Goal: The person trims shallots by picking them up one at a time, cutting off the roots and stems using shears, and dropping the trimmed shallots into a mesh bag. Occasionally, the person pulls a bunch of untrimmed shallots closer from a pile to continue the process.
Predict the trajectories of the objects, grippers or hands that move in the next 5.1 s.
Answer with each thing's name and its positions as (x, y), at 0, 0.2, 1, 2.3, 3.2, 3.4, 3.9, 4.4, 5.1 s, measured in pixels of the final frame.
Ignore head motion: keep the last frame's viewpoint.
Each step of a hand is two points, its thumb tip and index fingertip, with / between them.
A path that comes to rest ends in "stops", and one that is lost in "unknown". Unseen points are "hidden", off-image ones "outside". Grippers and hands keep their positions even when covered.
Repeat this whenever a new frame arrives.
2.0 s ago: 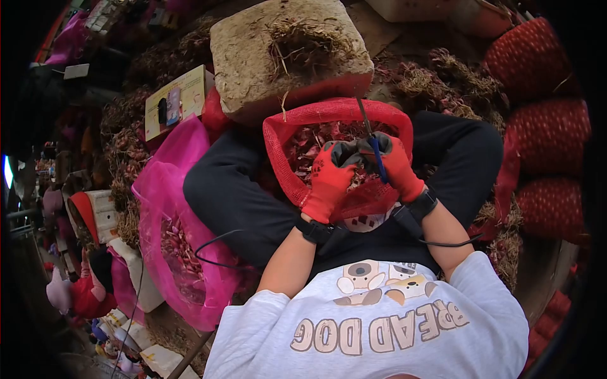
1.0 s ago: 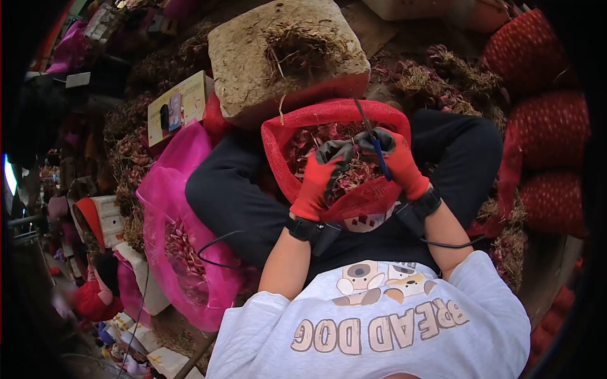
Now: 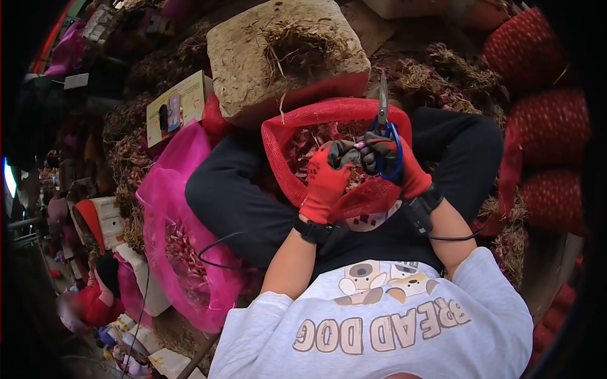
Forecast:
blue-handled shears: (383, 123) (386, 123) (384, 122) (358, 147) (367, 157) (380, 173) (380, 201) (364, 125) (381, 111)
small purple shallot: (358, 147) (351, 152) (336, 148) (316, 137) (322, 143) (328, 161) (331, 197) hidden hidden
left hand: (352, 159)/(352, 150) (352, 162)/(352, 152) (323, 139)/(337, 131) (317, 143)/(317, 130) (310, 142)/(331, 136) (317, 162)/(336, 148) (317, 199)/(339, 182) (157, 267)/(156, 257) (320, 161)/(311, 148)
right hand: (371, 138)/(367, 140) (375, 135)/(371, 133) (373, 140)/(372, 132) (360, 164)/(371, 148) (369, 177)/(380, 163) (379, 190)/(392, 178) (377, 220)/(392, 208) (375, 144)/(379, 126) (384, 130)/(396, 117)

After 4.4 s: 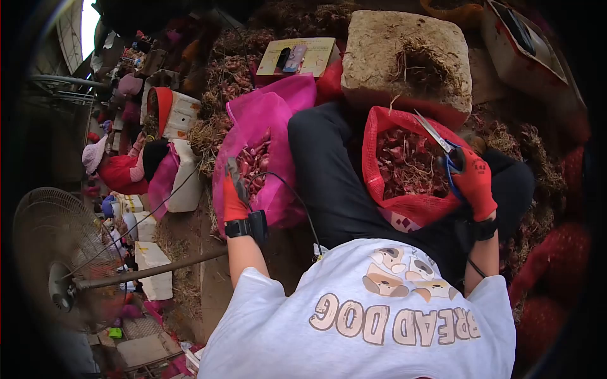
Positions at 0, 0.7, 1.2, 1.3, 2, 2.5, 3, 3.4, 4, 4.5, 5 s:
blue-handled shears: (447, 148) (463, 147) (458, 148) (447, 150) (431, 153) (425, 151) (437, 151) (446, 145) (432, 145) (455, 139) (440, 181)
reddish shallot cluster: hidden (399, 151) (402, 153) (399, 155) (411, 156) (414, 159) (412, 154) (416, 153) (417, 153) (410, 145) (408, 141)
left hand: (228, 162)/(229, 156) (401, 159)/(399, 146) (402, 156)/(403, 149) (400, 153)/(404, 154) (407, 153)/(415, 157) (408, 169)/(415, 161) (411, 166)/(417, 153) (416, 155)/(425, 153) (412, 158)/(417, 158) (403, 137)/(410, 140) (399, 136)/(408, 134)
right hand: (448, 165)/(456, 155) (458, 161)/(470, 158) (452, 161)/(458, 159) (441, 163)/(443, 161) (421, 165)/(422, 162) (417, 165)/(426, 154) (423, 159)/(427, 154) (433, 157)/(429, 151) (425, 156)/(421, 154) (439, 152)/(435, 148) (434, 193)/(449, 192)

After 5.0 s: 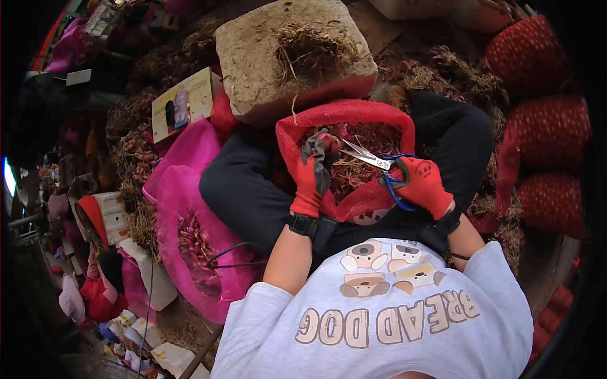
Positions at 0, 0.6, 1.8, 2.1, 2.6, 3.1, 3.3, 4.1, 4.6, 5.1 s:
blue-handled shears: (383, 164) (384, 165) (377, 168) (385, 165) (385, 164) (388, 157) (384, 165) (385, 168) (376, 138) (370, 153)
reddish shallot cluster: (329, 143) (337, 149) (346, 157) (339, 150) (343, 153) (347, 158) (339, 153) (337, 150) (356, 154) (336, 143)
left hand: (318, 143)/(325, 135) (329, 148)/(336, 142) (330, 150)/(341, 146) (327, 149)/(334, 143) (336, 151)/(341, 145) (351, 162)/(350, 147) (343, 158)/(343, 146) (341, 156)/(340, 147) (349, 165)/(351, 148) (335, 153)/(337, 142)
right hand: (383, 181)/(398, 169) (390, 182)/(399, 171) (377, 176)/(386, 176) (384, 179)/(397, 170) (391, 180)/(402, 171) (383, 174)/(393, 170) (382, 180)/(395, 172) (383, 181)/(398, 173) (369, 164)/(372, 154) (366, 166)/(362, 163)

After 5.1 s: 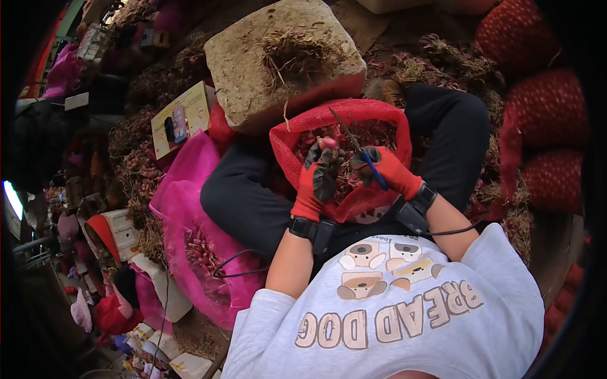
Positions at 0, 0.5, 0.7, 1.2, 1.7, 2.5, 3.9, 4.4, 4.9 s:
blue-handled shears: (362, 152) (355, 149) (367, 142) (367, 138) (351, 141) (375, 155) (363, 162) (372, 155) (369, 97)
reddish shallot cluster: (328, 145) (340, 156) (335, 148) (341, 153) (344, 156) (320, 145) (317, 160) (180, 275) hidden
left hand: (328, 155)/(329, 144) (341, 159)/(341, 143) (336, 155)/(336, 137) (338, 159)/(336, 142) (354, 172)/(343, 144) (329, 154)/(313, 134) (314, 153)/(327, 150) (166, 270)/(177, 263) (212, 124)/(207, 113)
right hand: (359, 166)/(356, 162) (355, 161)/(351, 149) (361, 157)/(360, 147) (361, 152)/(361, 148) (351, 156)/(351, 153) (378, 169)/(389, 160) (371, 176)/(380, 162) (372, 169)/(384, 161) (383, 120)/(391, 100)

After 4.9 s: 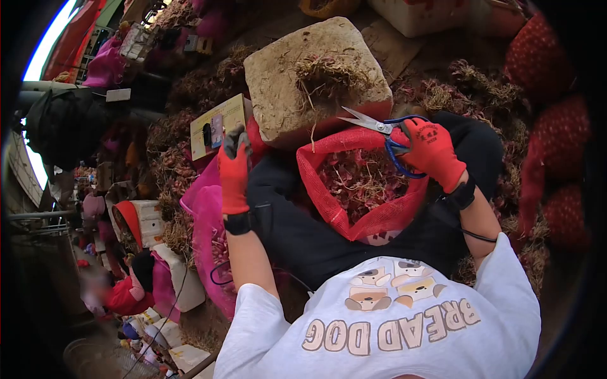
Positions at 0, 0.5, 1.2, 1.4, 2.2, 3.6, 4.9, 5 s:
blue-handled shears: (385, 128) (377, 103) (338, 98) (336, 110) (330, 100) (329, 108) (373, 164) (375, 161)
bunch of shallots with dry stems: (330, 77) (330, 78) (333, 84) (328, 88) (319, 92) (329, 78) stops
handful of shallots with roots: hidden hidden (304, 113) (303, 116) (295, 113) (296, 114) (359, 175) (359, 174)
left hand: (245, 141)/(242, 130) (312, 97)/(296, 84) (309, 117)/(302, 109) (311, 122)/(298, 110) (290, 109)/(295, 110) (285, 110)/(293, 109) (354, 178)/(354, 172) (352, 176)/(357, 171)
right hand: (396, 151)/(405, 131) (379, 120)/(389, 109) (340, 104)/(354, 107) (342, 112)/(346, 127) (335, 106)/(333, 103) (328, 112)/(346, 115) (366, 179)/(360, 176) (369, 176)/(363, 173)

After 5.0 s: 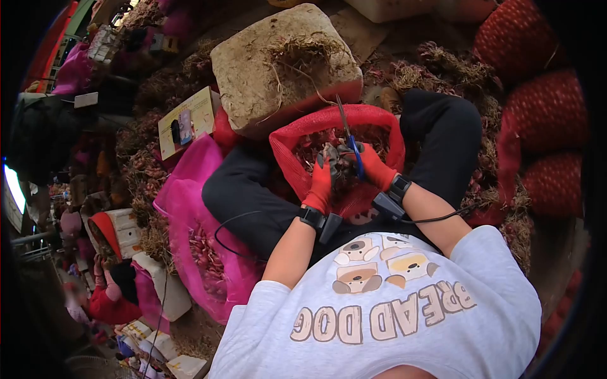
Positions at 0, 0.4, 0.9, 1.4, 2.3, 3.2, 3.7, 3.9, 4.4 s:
blue-handled shears: (350, 137) (364, 127) (372, 128) (360, 91) (358, 139) (355, 137) (368, 127) (360, 134) (359, 135)
handful of shallots with roots: (335, 153) (323, 149) (292, 147) (321, 148) (340, 161) (338, 154) (339, 156) stops
left hand: (328, 155)/(332, 151) (323, 148)/(323, 144) (302, 136)/(294, 135) (325, 152)/(319, 139) (338, 167)/(341, 157) (335, 158)/(344, 151) (343, 165)/(342, 149) (341, 164)/(339, 149) (341, 157)/(348, 153)
right hand: (345, 153)/(339, 151) (350, 145)/(347, 137) (352, 147)/(351, 134) (358, 104)/(361, 101) (353, 154)/(357, 146) (353, 152)/(355, 145) (362, 142)/(358, 143) (354, 149)/(351, 146) (354, 154)/(352, 147)

